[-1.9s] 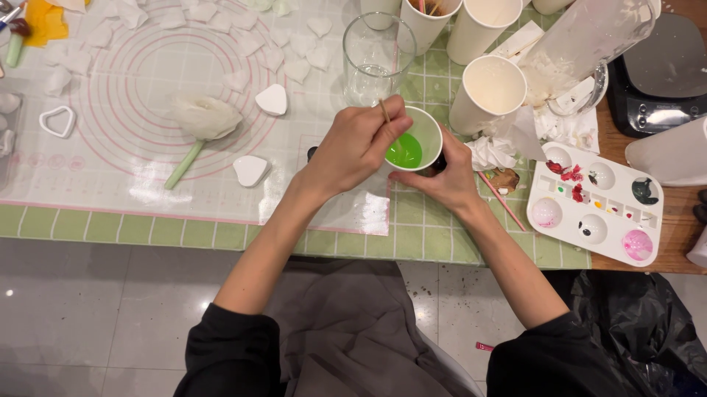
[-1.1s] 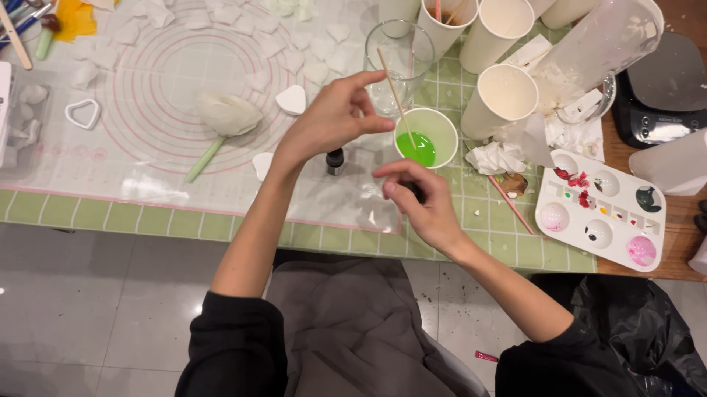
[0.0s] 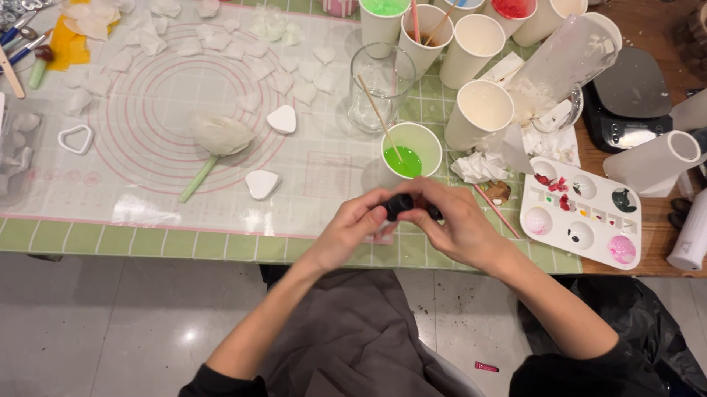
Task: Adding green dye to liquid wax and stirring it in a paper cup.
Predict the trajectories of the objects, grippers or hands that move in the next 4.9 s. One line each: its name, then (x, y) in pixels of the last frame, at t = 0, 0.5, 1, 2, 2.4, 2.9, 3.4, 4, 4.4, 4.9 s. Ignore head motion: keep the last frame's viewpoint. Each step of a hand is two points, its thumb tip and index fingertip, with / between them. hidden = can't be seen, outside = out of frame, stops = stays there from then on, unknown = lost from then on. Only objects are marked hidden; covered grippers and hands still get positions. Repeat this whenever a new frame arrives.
brown dropper bottle with white label: (389, 210) (387, 213) (392, 208) (377, 127) (378, 118) (388, 126) (394, 128) (415, 116) stops
black bottle cap: (402, 203) (412, 202) (417, 200) (468, 126) (461, 139) (456, 168) (394, 218) (376, 214) (364, 208) (364, 208)
small green dye bottle: (435, 212) (443, 208) (460, 208) (501, 153) (488, 165) (492, 185) (429, 221) (409, 220) (403, 219) (398, 221)
left hand: (383, 208)/(396, 203) (401, 219)/(410, 198) (394, 208)/(402, 204) (379, 128)/(378, 123) (371, 116)/(380, 111) (387, 126)/(388, 119) (406, 125)/(395, 123) (444, 125)/(410, 122) (449, 129)/(416, 121) (449, 126)/(415, 118)
right hand: (402, 213)/(398, 190) (407, 211)/(407, 191) (421, 212)/(412, 191) (460, 140)/(466, 118) (456, 147)/(457, 133) (454, 180)/(458, 159) (398, 231)/(394, 210) (379, 228)/(376, 207) (376, 225)/(376, 203) (374, 224)/(374, 205)

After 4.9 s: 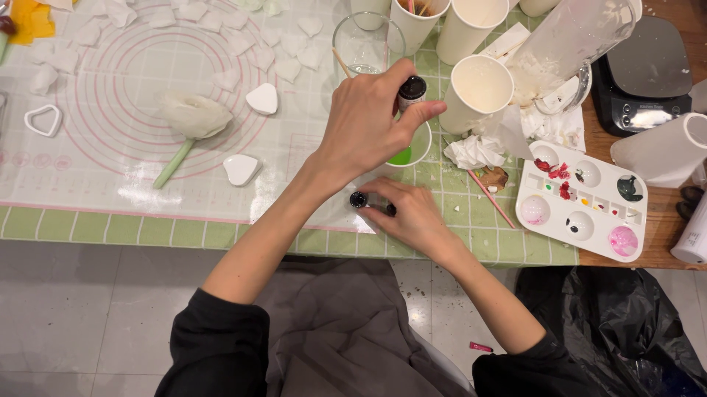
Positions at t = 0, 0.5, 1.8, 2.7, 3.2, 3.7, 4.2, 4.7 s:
brown dropper bottle with white label: (411, 95) (404, 80) (315, 165) stops
small green dye bottle: (389, 208) (389, 208) (395, 224) (289, 195) stops
white wax flower with green stem: (196, 116) (196, 116) (196, 116) (196, 116) (196, 116) (194, 119) (244, 46) (258, 55)
left hand: (444, 107)/(406, 97) (433, 77)/(402, 77) (383, 237)/(370, 212) (301, 208)/(292, 190) (285, 207)/(267, 179) (231, 134)/(139, 88) (288, 85)/(200, 4) (296, 92)/(239, 23)
right hand: (363, 212)/(364, 191) (364, 212)/(362, 188) (429, 202)/(407, 187) (302, 218)/(304, 185) (403, 189)/(399, 179) (479, 167)/(472, 157) (511, 134)/(497, 127) (433, 165)/(425, 149)

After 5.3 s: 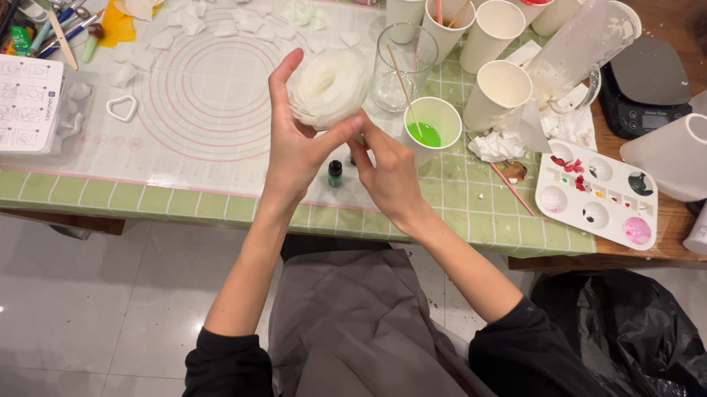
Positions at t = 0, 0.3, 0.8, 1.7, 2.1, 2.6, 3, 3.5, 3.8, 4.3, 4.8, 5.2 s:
white wax flower with green stem: (328, 88) (350, 100) (328, 51) (351, 94) (396, 115) (470, 120) (587, 135) (584, 135) (577, 132) (529, 87) (457, 99) (433, 125)
black-handled scissors: hidden hidden hidden hidden (696, 206) (696, 206) (696, 206) (696, 206) (706, 224) (700, 258) (610, 242) (510, 225)
white handheld frother: (697, 234) (697, 234) (697, 234) (697, 234) (697, 234) (697, 234) outside outside stops
left hand: (359, 122)/(302, 51) (380, 143)/(317, 50) (359, 86)/(294, 2) (380, 145)/(311, 29) (426, 166)/(403, 77) (485, 158)/(492, 126) (589, 163)/(596, 134) (576, 171)/(583, 147) (567, 177)/(576, 148) (549, 125)/(542, 110) (490, 126)/(480, 108) (470, 139)/(462, 118)
right hand: (352, 141)/(357, 111) (364, 152)/(360, 140) (360, 155)/(368, 120) (369, 148)/(372, 124) (405, 158)/(402, 143) (635, 183)/(642, 159) (672, 222)/(696, 225) outside (701, 233)/outside (684, 252)/outside outside (495, 253)/(481, 238)

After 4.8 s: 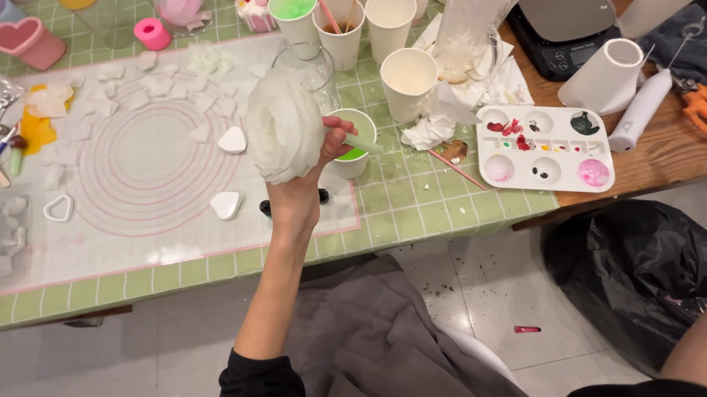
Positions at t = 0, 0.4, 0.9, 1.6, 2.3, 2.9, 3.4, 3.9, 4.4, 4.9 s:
white wax flower with green stem: (285, 127) (282, 154) (307, 176) (327, 169) (336, 170) (356, 155) (343, 178) (362, 191) (370, 189) (391, 156)
black-handled scissors: (556, 190) (425, 213) (377, 207) (393, 212) (404, 210) (417, 206) (438, 198) (424, 185) (394, 204) (394, 204)
left hand: (341, 135)/(333, 119) (334, 151)/(324, 132) (354, 175)/(349, 155) (369, 173)/(369, 152) (379, 174)/(375, 158) (396, 167)/(389, 148) (359, 193)/(346, 166) (361, 205)/(354, 187) (360, 205)/(356, 189) (370, 204)/(361, 187)
right hand: (694, 157)/(687, 170) (422, 244)/(411, 230) (392, 207)/(355, 234) (392, 210)/(390, 247) (416, 204)/(407, 247) (438, 195)/(416, 243) (417, 215)/(437, 208) (424, 197)/(440, 167) (355, 233)/(377, 147) (379, 199)/(388, 125)

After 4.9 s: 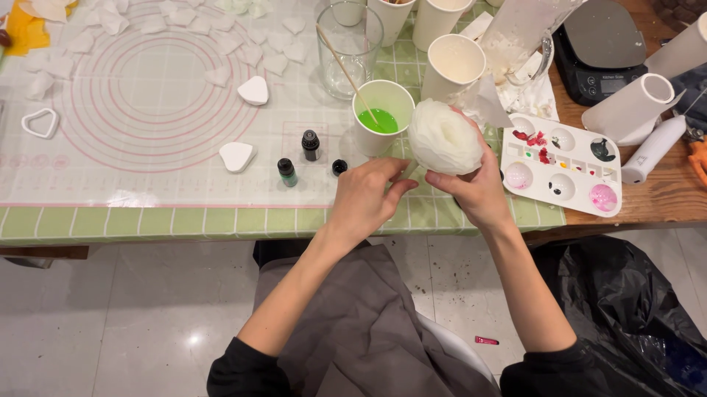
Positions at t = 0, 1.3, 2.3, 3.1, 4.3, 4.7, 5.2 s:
white wax flower with green stem: (445, 139) (450, 119) (448, 134) (337, 66) (300, 72) (242, 57) (311, 104)
black-handled scissors: (460, 182) (460, 182) (460, 182) (460, 182) (458, 172) (464, 178) (490, 151)
left hand: (413, 183)/(405, 165) (351, 133)/(357, 121) (339, 121)/(343, 111) (337, 143)/(274, 5) (317, 110)/(285, 33) (245, 93)/(215, 22) (300, 148)/(277, 66)
right hand: (427, 179)/(448, 109) (425, 153)/(438, 104) (426, 161)/(435, 116) (340, 112)/(337, 31) (464, 198)/(473, 178) (468, 200)/(477, 193) (485, 165)/(482, 165)

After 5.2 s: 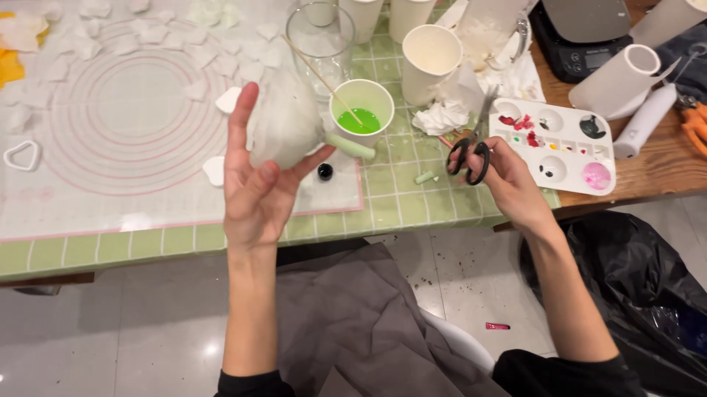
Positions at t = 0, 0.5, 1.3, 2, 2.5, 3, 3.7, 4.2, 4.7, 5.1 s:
white wax flower with green stem: (286, 119) (361, 119) (363, 120) (360, 123) (370, 138) (370, 142) (366, 138) (365, 138) (359, 137) (363, 129)
black-handled scissors: (473, 146) (437, 149) (431, 141) (432, 184) (435, 170) (434, 169) (430, 175) (431, 182) (432, 183) (441, 181)
left hand: (278, 164)/(251, 84) (365, 171)/(328, 77) (410, 157)/(324, 67) (408, 142)/(335, 90) (410, 153)/(343, 100) (411, 158)/(344, 107) (407, 155)/(340, 104) (408, 153)/(341, 105) (400, 153)/(337, 107) (402, 147)/(338, 101)
right hand: (471, 158)/(469, 158) (424, 183)/(419, 136) (420, 160)/(406, 135) (422, 199)/(400, 186) (438, 177)/(398, 178) (448, 171)/(395, 175) (424, 182)/(400, 190) (428, 188)/(401, 199) (426, 188)/(403, 201) (480, 167)/(404, 200)

